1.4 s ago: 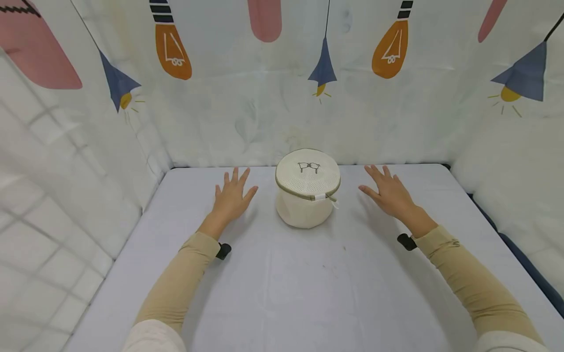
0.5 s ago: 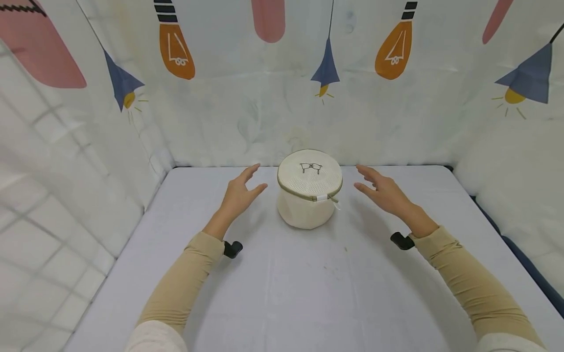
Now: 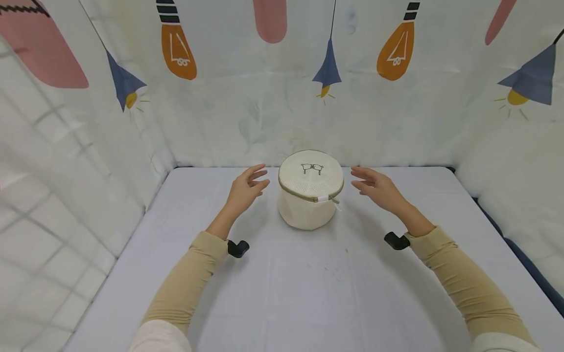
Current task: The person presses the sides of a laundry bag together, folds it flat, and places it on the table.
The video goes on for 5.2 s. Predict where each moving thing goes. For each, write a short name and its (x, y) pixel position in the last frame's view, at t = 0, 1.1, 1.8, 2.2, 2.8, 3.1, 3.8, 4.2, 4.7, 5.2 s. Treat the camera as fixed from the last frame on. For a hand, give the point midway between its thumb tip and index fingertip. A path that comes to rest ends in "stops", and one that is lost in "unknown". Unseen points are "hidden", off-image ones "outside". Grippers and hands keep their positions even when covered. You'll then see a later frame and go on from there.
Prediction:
round white mesh laundry bag: (310, 190) (311, 189) (309, 190) (308, 191) (307, 193) (306, 194) (305, 196) (304, 197) stops
left hand: (258, 173) (272, 172) (271, 176) (271, 177) (269, 179) (269, 182) (269, 185) (269, 186) (268, 189) (268, 191)
right hand: (345, 175) (332, 174) (329, 176) (328, 177) (325, 180) (324, 182) (323, 186) (322, 188) (320, 192) (319, 194)

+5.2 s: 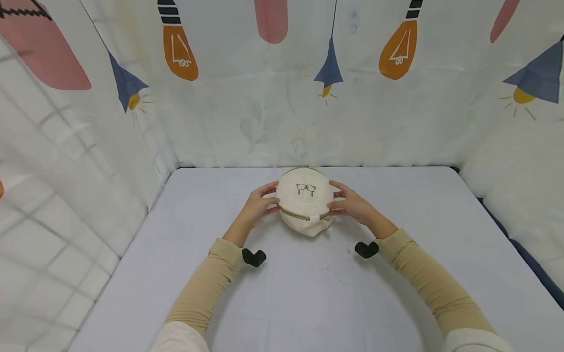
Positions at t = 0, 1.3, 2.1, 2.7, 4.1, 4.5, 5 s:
left hand: (269, 191) (271, 197) (271, 200) stops

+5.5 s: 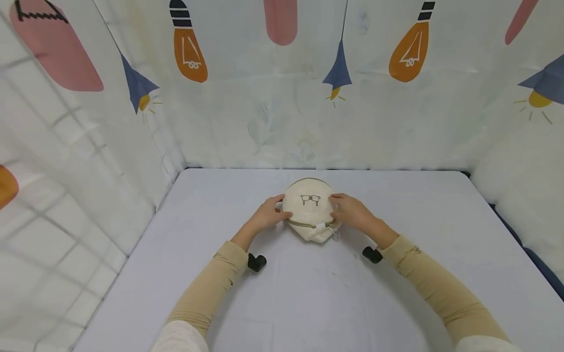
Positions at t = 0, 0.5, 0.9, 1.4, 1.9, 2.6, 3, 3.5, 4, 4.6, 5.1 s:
left hand: (279, 205) (281, 204) (286, 205) (292, 208) stops

